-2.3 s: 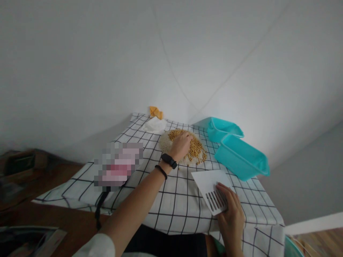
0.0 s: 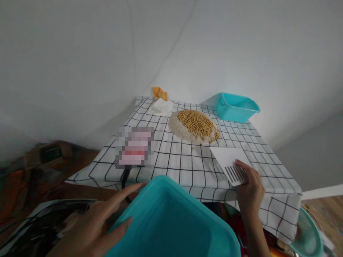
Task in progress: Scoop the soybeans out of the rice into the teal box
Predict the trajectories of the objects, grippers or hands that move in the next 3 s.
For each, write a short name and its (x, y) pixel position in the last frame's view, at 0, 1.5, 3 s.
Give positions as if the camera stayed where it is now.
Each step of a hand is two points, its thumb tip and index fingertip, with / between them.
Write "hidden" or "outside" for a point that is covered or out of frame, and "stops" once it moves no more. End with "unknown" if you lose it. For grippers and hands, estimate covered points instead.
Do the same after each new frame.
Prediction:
teal plastic box: (173, 226) hidden (198, 226)

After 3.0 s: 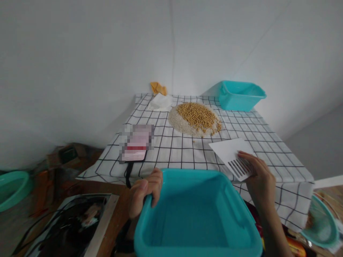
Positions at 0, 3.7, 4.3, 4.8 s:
teal plastic box: (196, 216) hidden hidden (217, 198)
white slotted plastic scraper: (234, 158) (246, 136) (240, 138) (232, 142)
right hand: (249, 171)/(239, 157) (262, 137)/(262, 139) (256, 138)/(255, 140) (248, 141)/(246, 142)

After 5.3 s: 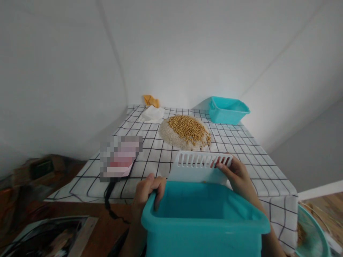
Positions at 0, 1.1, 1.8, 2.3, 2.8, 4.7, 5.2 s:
white slotted plastic scraper: (200, 168) (214, 152) (205, 156) (205, 167) (202, 165) (239, 146) (226, 154)
right hand: (215, 164)/(216, 166) (229, 151)/(229, 152) (220, 152)/(220, 152) (222, 162)/(220, 161) (215, 157)/(214, 158) (251, 145)/(253, 150) (243, 152)/(243, 157)

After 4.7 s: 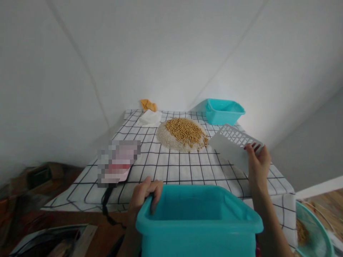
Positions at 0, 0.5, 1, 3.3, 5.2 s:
white slotted plastic scraper: (236, 146) (223, 155) (210, 159) (193, 167) hidden
right hand: (247, 145)/(249, 150) (239, 152)/(239, 157) (225, 155)/(225, 156) (205, 158)/(205, 159) unknown

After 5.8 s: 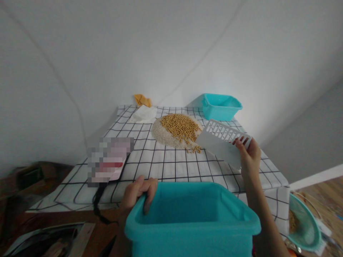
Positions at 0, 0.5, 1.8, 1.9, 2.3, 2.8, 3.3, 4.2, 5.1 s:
teal plastic box: (192, 221) (192, 221) (198, 222) (198, 222) (197, 222) (198, 222) (198, 223) (176, 223) hidden
white slotted plastic scraper: (222, 143) (231, 151) (217, 159) (213, 159) (202, 163) (197, 161) (201, 157) (190, 155) (173, 162)
left hand: (145, 171)/(145, 211) (146, 171)/(144, 215) (147, 173)/(145, 208) (147, 173)/(146, 210) (147, 174)/(146, 209) (144, 174)/(146, 210) (148, 174)/(146, 209) (127, 171)/(127, 209) unknown
right hand: (237, 141)/(237, 143) (248, 149)/(248, 153) (232, 155)/(234, 156) (229, 154)/(231, 155) (216, 154)/(217, 154) (210, 153)/(209, 152) (217, 149)/(218, 151) (206, 148)/(206, 151) (188, 153)/(188, 153)

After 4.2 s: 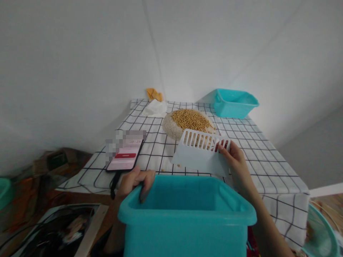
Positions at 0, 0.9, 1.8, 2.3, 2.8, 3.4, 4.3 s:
teal plastic box: (186, 216) hidden (208, 214) stops
white slotted plastic scraper: (201, 151) (183, 156) (236, 143) (238, 146) (225, 152) (217, 160) (228, 142)
right hand: (218, 145)/(217, 147) (200, 148)/(199, 149) (256, 141)/(256, 145) (259, 146)/(259, 151) (244, 148)/(243, 151) (236, 151)/(236, 151) (244, 138)/(243, 141)

